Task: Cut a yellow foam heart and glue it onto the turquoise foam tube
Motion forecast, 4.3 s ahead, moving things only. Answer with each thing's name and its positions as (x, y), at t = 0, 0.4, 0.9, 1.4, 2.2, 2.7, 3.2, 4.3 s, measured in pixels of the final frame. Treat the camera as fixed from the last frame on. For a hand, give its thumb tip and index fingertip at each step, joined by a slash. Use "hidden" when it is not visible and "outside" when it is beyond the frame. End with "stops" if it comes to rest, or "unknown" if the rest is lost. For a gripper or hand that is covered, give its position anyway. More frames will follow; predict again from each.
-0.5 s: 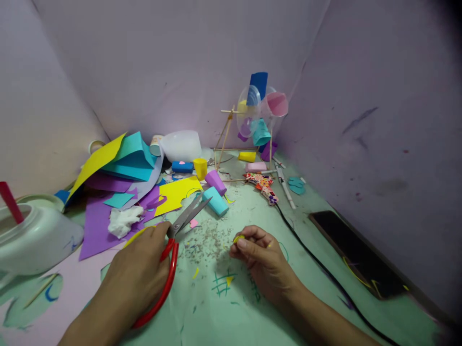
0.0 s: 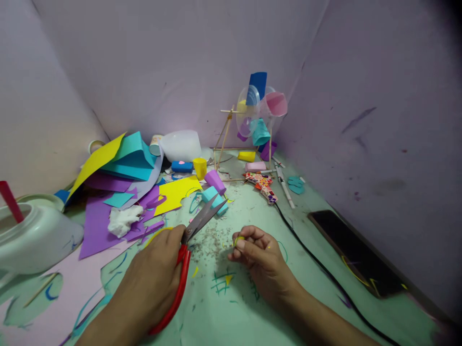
scissors with red and yellow handles: (157, 239) (147, 239) stops
small yellow foam heart: (238, 240) (230, 241) (217, 264) (219, 258) (219, 252) (219, 258) (217, 255) (221, 261)
right hand: (237, 243)/(240, 237) (232, 240)/(234, 239) (220, 263)/(218, 258) (220, 262)/(218, 249) (219, 255)/(218, 260) (220, 260)/(223, 265) (219, 259)/(220, 258) (220, 262)/(226, 263)

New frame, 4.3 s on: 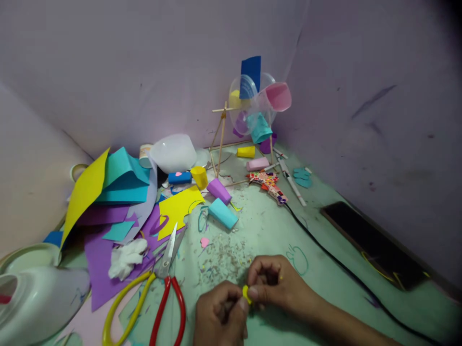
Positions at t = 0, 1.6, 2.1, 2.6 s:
small pink foam heart: (204, 242) (309, 178) hidden hidden
right hand: (246, 298)/(250, 290) (314, 178)/(309, 180) (300, 174)/(299, 177) (272, 186)/(280, 191)

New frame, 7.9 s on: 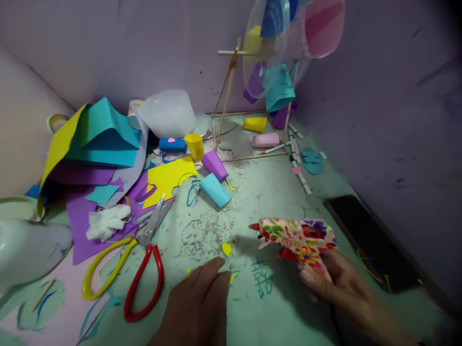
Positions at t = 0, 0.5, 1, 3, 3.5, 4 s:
small yellow foam heart: (227, 249) (227, 247) (222, 247) (234, 249) (256, 269) (280, 292)
floral-patterned hot glue gun: (300, 240) (280, 252) (284, 243) (375, 241) (373, 242) (357, 244)
left hand: (219, 289)/(229, 274) (215, 298)/(233, 278) (223, 273)/(231, 269) (229, 250)/(222, 253) (272, 273)/(281, 287) (271, 274)/(275, 295)
right hand: (298, 262)/(287, 247) (284, 276)/(270, 253) (306, 266)/(285, 279) (367, 265)/(352, 275) (361, 270)/(348, 276) (352, 273)/(341, 288)

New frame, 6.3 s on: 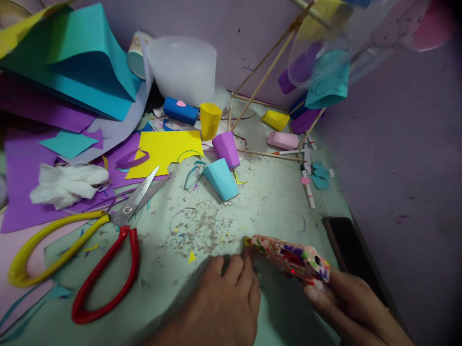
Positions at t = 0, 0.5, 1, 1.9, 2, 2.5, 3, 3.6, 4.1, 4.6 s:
floral-patterned hot glue gun: hidden hidden hidden (297, 260) (301, 259) (299, 261) (307, 261) (295, 263) (299, 260) (291, 259)
left hand: (257, 290)/(255, 271) (257, 291)/(254, 269) (245, 287)/(251, 273) (240, 231)/(236, 230) stops

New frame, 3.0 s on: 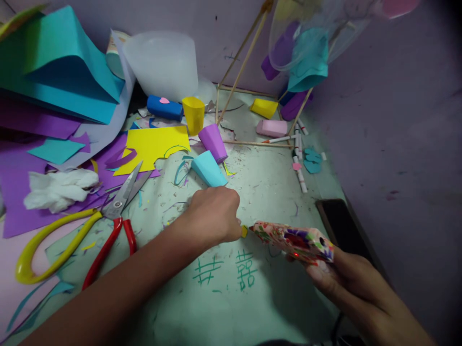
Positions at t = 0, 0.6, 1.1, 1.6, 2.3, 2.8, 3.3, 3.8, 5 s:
floral-patterned hot glue gun: (295, 242) (284, 245) (288, 242) (279, 242) (285, 241) (293, 221) (282, 234) (287, 238) (277, 240)
right hand: (304, 266)/(286, 243) (294, 270)/(274, 241) (297, 266)/(278, 242) (289, 265)/(270, 238) (295, 267)/(275, 241) (307, 238)/(291, 233) (295, 252)/(274, 227) (298, 257)/(277, 234) (286, 262)/(268, 234)

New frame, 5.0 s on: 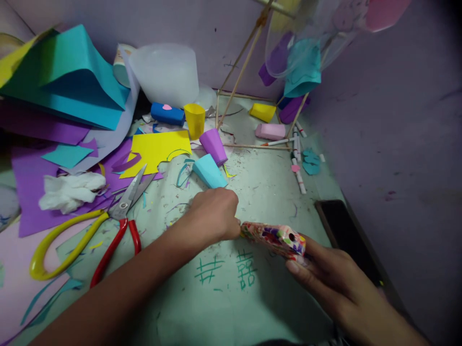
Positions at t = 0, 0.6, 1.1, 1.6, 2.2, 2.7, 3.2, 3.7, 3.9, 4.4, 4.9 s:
floral-patterned hot glue gun: (276, 239) (276, 242) (327, 205) (289, 176) (287, 182) stops
left hand: (234, 222)/(228, 219) (235, 222)/(228, 220) (236, 222)/(226, 221) (229, 214)/(226, 223) (237, 240)/(240, 223) (240, 240)/(242, 229) (238, 242)/(239, 221) (238, 239)/(242, 223) (232, 246)/(238, 220) (227, 244)/(238, 217) (231, 232)/(232, 215)
right hand: (285, 260)/(267, 233) (285, 262)/(266, 237) (334, 224)/(324, 232) (289, 184)/(283, 184) (261, 225)/(245, 214) (264, 228)/(248, 216) (264, 233)/(245, 221) (262, 232)/(247, 228) (259, 237)/(246, 230) (252, 233)/(244, 234) (253, 231)/(250, 236)

